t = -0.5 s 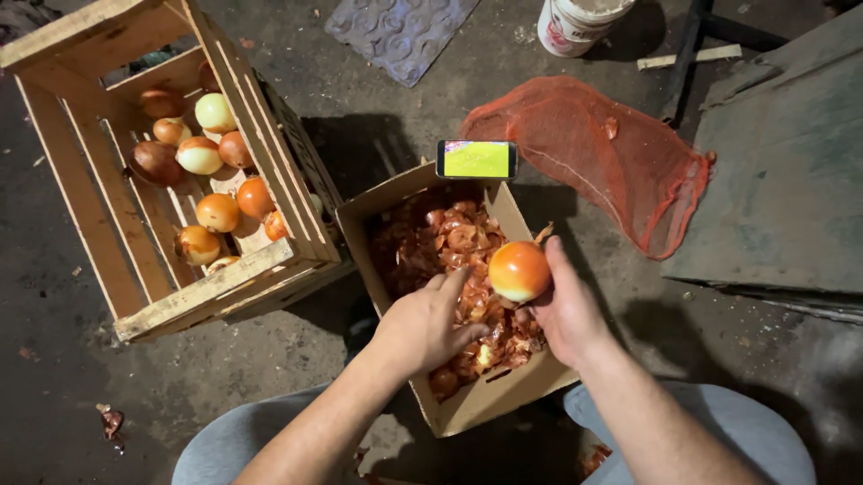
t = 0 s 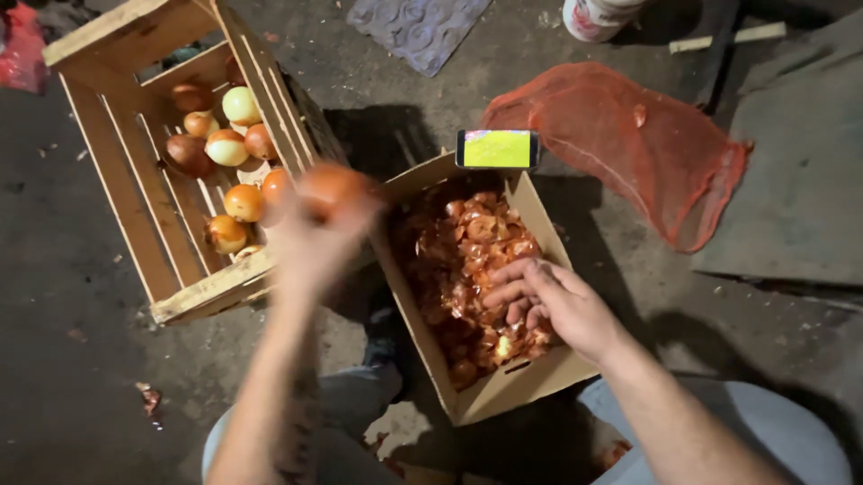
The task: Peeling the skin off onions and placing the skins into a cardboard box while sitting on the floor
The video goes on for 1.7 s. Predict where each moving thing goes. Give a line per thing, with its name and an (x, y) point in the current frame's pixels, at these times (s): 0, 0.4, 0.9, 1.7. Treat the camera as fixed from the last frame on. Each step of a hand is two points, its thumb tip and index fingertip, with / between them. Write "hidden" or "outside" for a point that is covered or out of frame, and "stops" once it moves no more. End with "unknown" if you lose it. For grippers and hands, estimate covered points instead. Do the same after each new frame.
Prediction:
partly peeled orange onion: (333, 194) (255, 168) stops
left hand: (358, 209)/(331, 191) (444, 275)/(435, 262) (457, 323)/(455, 275) (448, 304)/(452, 283)
right hand: (531, 259)/(497, 275) (482, 379)/(486, 360) (441, 476)/(451, 480) (455, 464)/(439, 444)

